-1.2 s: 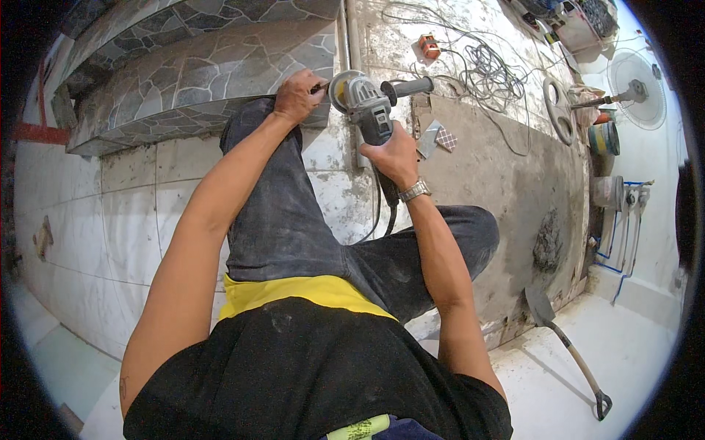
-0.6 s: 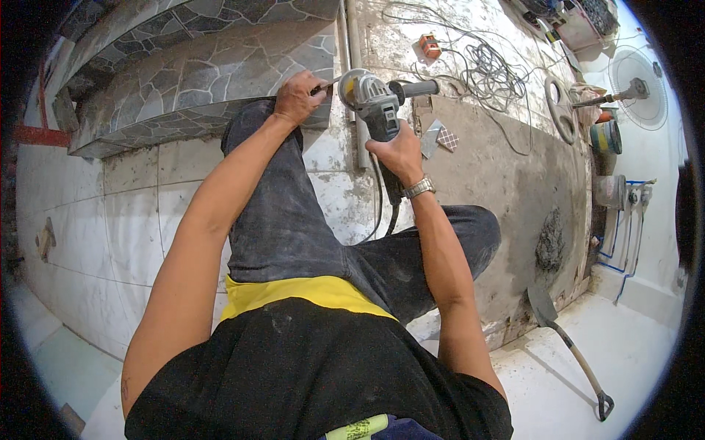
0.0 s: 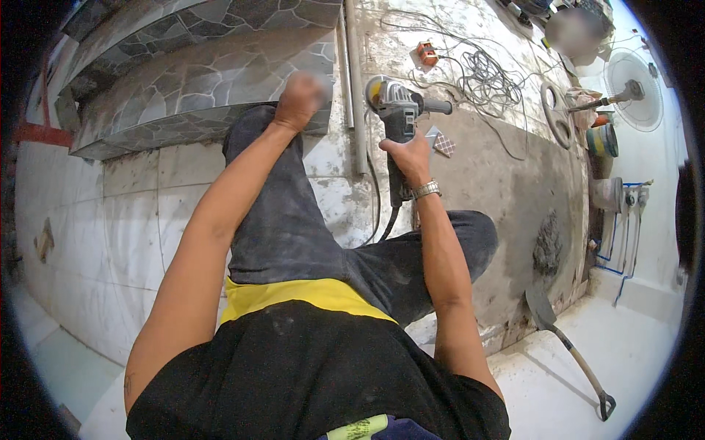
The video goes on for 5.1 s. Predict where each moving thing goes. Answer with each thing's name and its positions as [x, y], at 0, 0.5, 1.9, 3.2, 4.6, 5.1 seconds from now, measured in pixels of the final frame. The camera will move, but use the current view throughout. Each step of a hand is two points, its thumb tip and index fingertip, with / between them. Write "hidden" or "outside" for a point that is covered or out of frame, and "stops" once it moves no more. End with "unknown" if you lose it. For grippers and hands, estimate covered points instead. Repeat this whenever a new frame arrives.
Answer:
angle grinder: [397, 115] [390, 117] [370, 115] [377, 112] [401, 131] [451, 155]
left hand: [319, 91]/[321, 84] [325, 91]/[319, 87] [325, 93]/[318, 90] [324, 93]/[318, 90] [368, 172]/[387, 175] [311, 101]/[312, 97]
right hand: [385, 141]/[400, 131] [379, 144]/[394, 132] [365, 144]/[386, 131] [369, 140]/[388, 128] [376, 141]/[367, 141] [426, 157]/[439, 167]

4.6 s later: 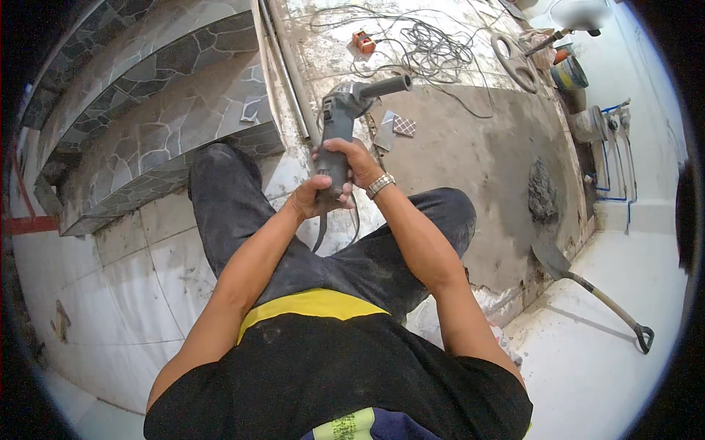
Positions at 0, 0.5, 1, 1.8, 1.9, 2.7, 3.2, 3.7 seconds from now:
angle grinder: [337, 130] [412, 135] [446, 167] [425, 172] stops
thin dark red pencil: hidden [254, 126] [175, 242] [369, 150] [341, 170] hidden hidden hidden
small gray cut tile piece: [251, 111] [251, 111] [251, 111] [251, 111] [251, 111] [149, 339] [72, 251] hidden
left hand: [326, 177]/[348, 174] [255, 125]/[255, 121] [182, 236]/[182, 234] [238, 130]/[236, 104] [247, 134]/[251, 101] [143, 311]/[156, 319] [78, 215]/[91, 233] unknown
right hand: [328, 144]/[321, 146] [391, 143]/[408, 149] [419, 169]/[435, 182] [351, 156]/[359, 152] [331, 176]/[336, 170] [386, 255]/[391, 258] [387, 180]/[385, 190] unknown

